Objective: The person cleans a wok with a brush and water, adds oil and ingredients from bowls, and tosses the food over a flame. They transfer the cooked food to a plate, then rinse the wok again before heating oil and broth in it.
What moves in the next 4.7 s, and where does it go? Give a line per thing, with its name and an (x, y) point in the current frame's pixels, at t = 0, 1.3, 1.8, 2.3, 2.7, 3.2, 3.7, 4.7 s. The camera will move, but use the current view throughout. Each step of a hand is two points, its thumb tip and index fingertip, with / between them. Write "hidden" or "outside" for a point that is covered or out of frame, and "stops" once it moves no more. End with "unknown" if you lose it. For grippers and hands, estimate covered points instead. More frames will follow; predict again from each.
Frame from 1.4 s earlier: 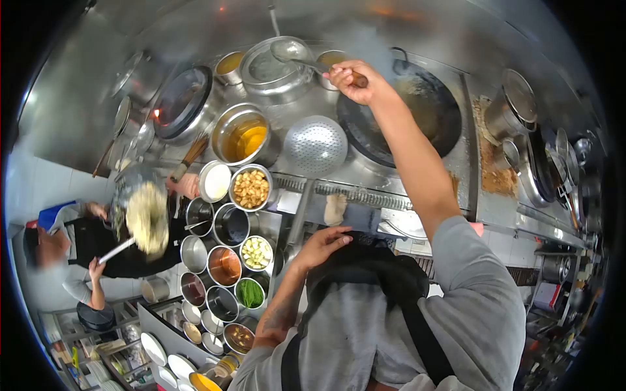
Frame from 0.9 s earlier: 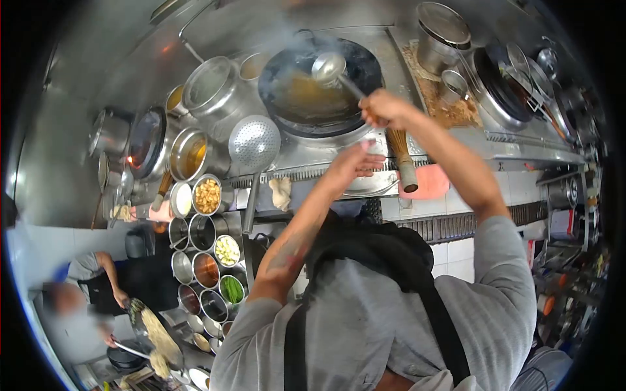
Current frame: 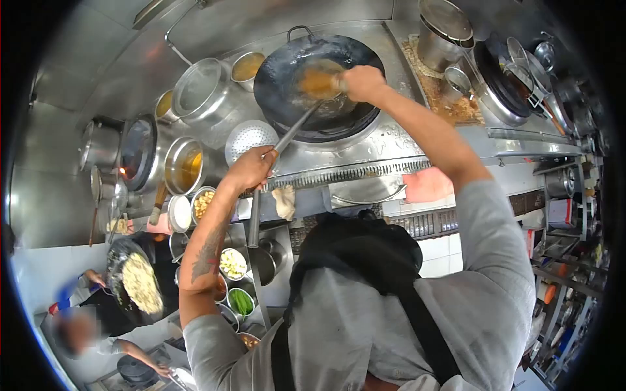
long steel ladle with wooden handle: (298, 125) (294, 98) (306, 100) (420, 165) stops
bamboo wok brush: (328, 83) (436, 15) (437, 97) (463, 152) (379, 119) (368, 84) (357, 67) (307, 105)
small beige cloth: (284, 201) (284, 201) (284, 201) (284, 201) (282, 195) (277, 220) (323, 133) (325, 132)
left hand: (273, 150)/(277, 156) (276, 150)/(266, 155) (296, 184)/(289, 193) (439, 218)/(432, 227) (291, 193)/(271, 197) (284, 213)/(282, 203) (322, 118)/(327, 122) (325, 122)/(328, 125)
right hand: (351, 85)/(351, 72) (462, 44)/(464, 19) (444, 111)/(439, 106) (460, 173)/(472, 157) (403, 142)/(412, 116) (385, 79)/(371, 69) (371, 67)/(362, 56) (308, 92)/(305, 84)

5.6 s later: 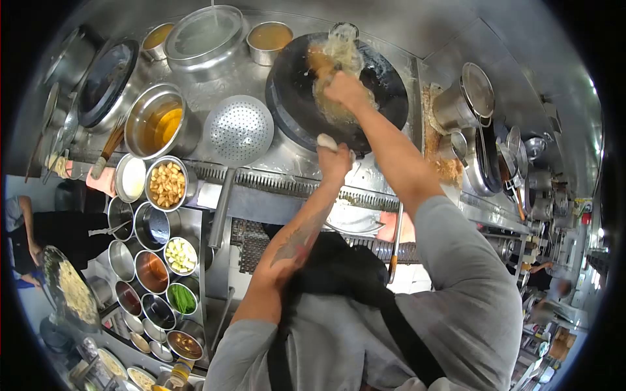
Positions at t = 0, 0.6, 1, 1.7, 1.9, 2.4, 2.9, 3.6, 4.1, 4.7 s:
black wok: (339, 92) (337, 90) (340, 96) (372, 104) (398, 126) (357, 125) (354, 104) (343, 89) (349, 92) (353, 91)
bamboo wok brush: (326, 70) (354, 122) (335, 130) (390, 171) (400, 131) (440, 168) (457, 185) (369, 68) (326, 85) (380, 93)
small beige cloth: (333, 146) (325, 143) (303, 137) (312, 124) (333, 161) (279, 147) (302, 168) (261, 201) stops
left hand: (339, 143)/(337, 145) (328, 139)/(328, 141) (314, 135)/(311, 140) (335, 134)/(319, 133) (355, 180)/(337, 156) (305, 143)/(303, 148) (303, 158)/(310, 159) (369, 158)/(362, 155) (371, 157)/(364, 153) (374, 159)/(369, 150)
right hand: (329, 92)/(335, 90) (360, 128)/(363, 117) (359, 144)/(354, 130) (406, 212)/(403, 188) (383, 169)/(378, 161) (436, 188)/(443, 180) (452, 220)/(457, 198) (364, 80)/(369, 83) (348, 95)/(348, 88) (380, 86)/(384, 87)

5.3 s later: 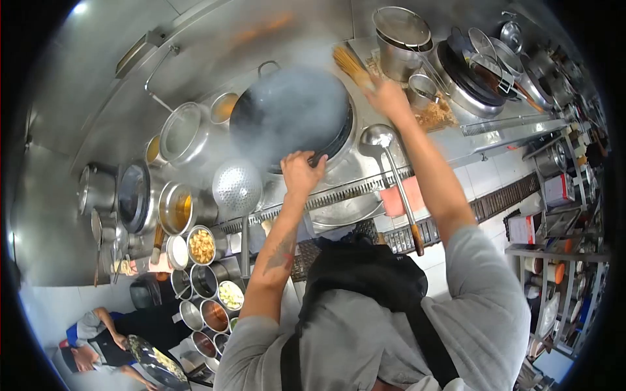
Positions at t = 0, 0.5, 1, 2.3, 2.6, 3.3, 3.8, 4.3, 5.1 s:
long steel ladle with wooden handle: (396, 181) (397, 176) (285, 147) (303, 139) (224, 303) (225, 383) (218, 367) (217, 377) outside
black wok: (290, 117) (297, 142) (286, 119) stops
bamboo wok brush: (356, 72) (376, 174) stops
small steel bowl: hidden hidden hidden hidden outside outside outside outside (204, 375)
mixed chopped vegetables: hidden hidden hidden hidden outside outside outside outside (205, 361)
left hand: (325, 156)/(313, 151) (316, 150)/(305, 146) (317, 202)/(307, 191) (305, 293)/(298, 291) outside outside outside outside (214, 367)/(214, 366)
right hand: (367, 90)/(373, 83) (406, 222)/(415, 215) (334, 207)/(336, 199) (352, 175)/(343, 177) (271, 272)/(263, 276) (240, 371)/(237, 367) (225, 357)/(223, 351) (222, 365)/(224, 364) (204, 382)/(210, 386)

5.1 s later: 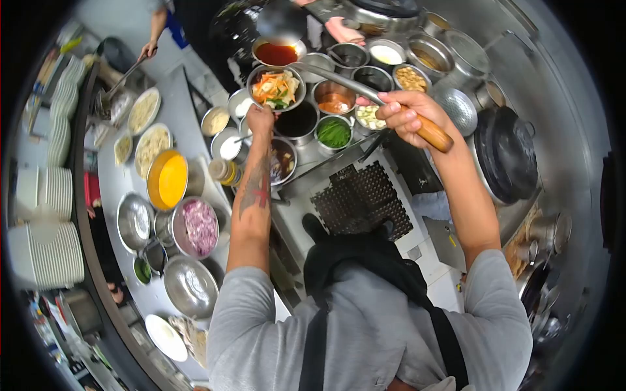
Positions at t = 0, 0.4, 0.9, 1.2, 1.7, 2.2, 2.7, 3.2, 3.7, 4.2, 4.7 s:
long steel ladle with wooden handle: (347, 84) (529, 159) (538, 194) (540, 189) (540, 180) (548, 149) (524, 105) (525, 116) (455, 112) (453, 113) (458, 114)
small steel bowl: (276, 88) (436, 66) (522, 139) (530, 137) (548, 139) (542, 120) (319, 260) (289, 339) hidden hidden hidden
mixed chopped vegetables: (276, 88) (406, 59) (485, 122) (500, 128) (508, 159) stops
left hand: (269, 102)/(269, 101) (397, 72)/(397, 70) (488, 123)/(488, 122) (506, 125)/(504, 125) (534, 137)/(532, 136) (518, 119)/(517, 116) (307, 267)/(308, 264) (344, 205)/(342, 202) (404, 82)/(398, 86) (394, 90)/(389, 86) (386, 109)/(385, 104)
right hand: (385, 92)/(367, 101) (538, 196)/(529, 186) (529, 214)/(532, 213) (524, 209)/(523, 207) (527, 195)/(526, 198) (537, 171)/(539, 169) (531, 110)/(530, 106) (517, 135)/(516, 134) (474, 164)/(475, 150) stops

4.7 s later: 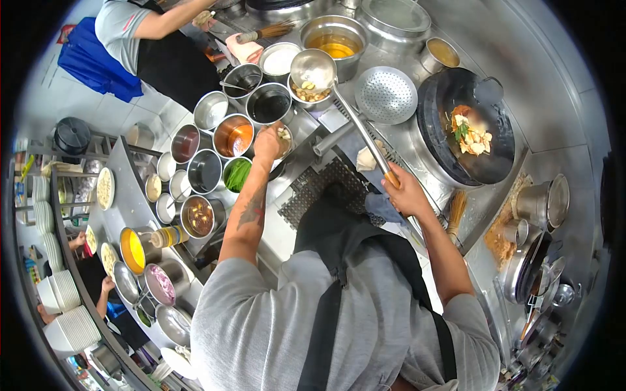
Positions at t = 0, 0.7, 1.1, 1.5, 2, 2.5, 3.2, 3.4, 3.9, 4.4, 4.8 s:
long steel ladle with wooden handle: (354, 119) (494, 172) (499, 155) (306, 83) (296, 80) (302, 80) (403, 30) (430, 5) (480, 52) (518, 180) (497, 182)
small beige cloth: (369, 157) (369, 157) (369, 157) (369, 157) (369, 157) (369, 157) (369, 157) (369, 157) (369, 157) (369, 157) (382, 153)
left hand: (282, 134)/(281, 128) (306, 123)/(305, 118) (417, 115)/(413, 104) (268, 77)/(269, 80) (264, 72)/(271, 74) (267, 72)/(273, 73) (301, 108)/(305, 112) (322, 125)/(330, 125) (377, 199)/(370, 198) (395, 185)/(381, 181) (399, 155)/(391, 153)
right hand: (384, 180)/(384, 162) (472, 232)/(479, 221) (477, 210)/(479, 201) (337, 134)/(341, 107) (333, 125)/(334, 100) (342, 120)/(339, 94) (438, 59)/(419, 55) (435, 19)/(439, 23) (490, 65)/(492, 71) (510, 218)/(516, 208) (493, 208)/(494, 200)

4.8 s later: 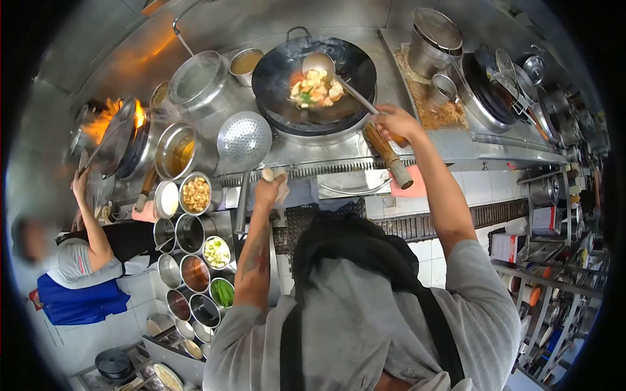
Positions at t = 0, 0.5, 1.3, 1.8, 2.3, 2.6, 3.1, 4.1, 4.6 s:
long steel ladle with wooden handle: (356, 96) (349, 105) (364, 105) (386, 125) (360, 110) (365, 127) (350, 81) (341, 102) (382, 132)
black wok: (314, 82) (314, 83) (318, 96) (316, 93) (315, 96) (310, 89) (307, 81) (314, 91) (308, 99)
small beige cloth: (276, 183) (332, 124) (328, 161) (321, 144) (326, 157) (320, 126) (308, 168) (327, 154) (315, 153)
mixed chopped vegetables: (316, 89) (309, 100) (306, 51) (312, 83) (291, 57) (305, 83) (305, 80) (304, 58) (305, 96)
left hand: (283, 172)/(280, 176) (325, 105)/(328, 106) (327, 141)/(333, 141) (316, 122)/(323, 123) (327, 138)/(329, 140) (316, 112)/(318, 113) (299, 149)/(316, 147) (330, 143)/(334, 144) (311, 129)/(317, 129)
right hand: (376, 116)/(374, 108) (382, 133)/(371, 112) (402, 145)/(391, 121) (437, 151)/(417, 127) (390, 168)/(390, 139) (366, 168)/(374, 153) (352, 102)/(358, 100) (378, 132)/(371, 113) (441, 161)/(425, 133)

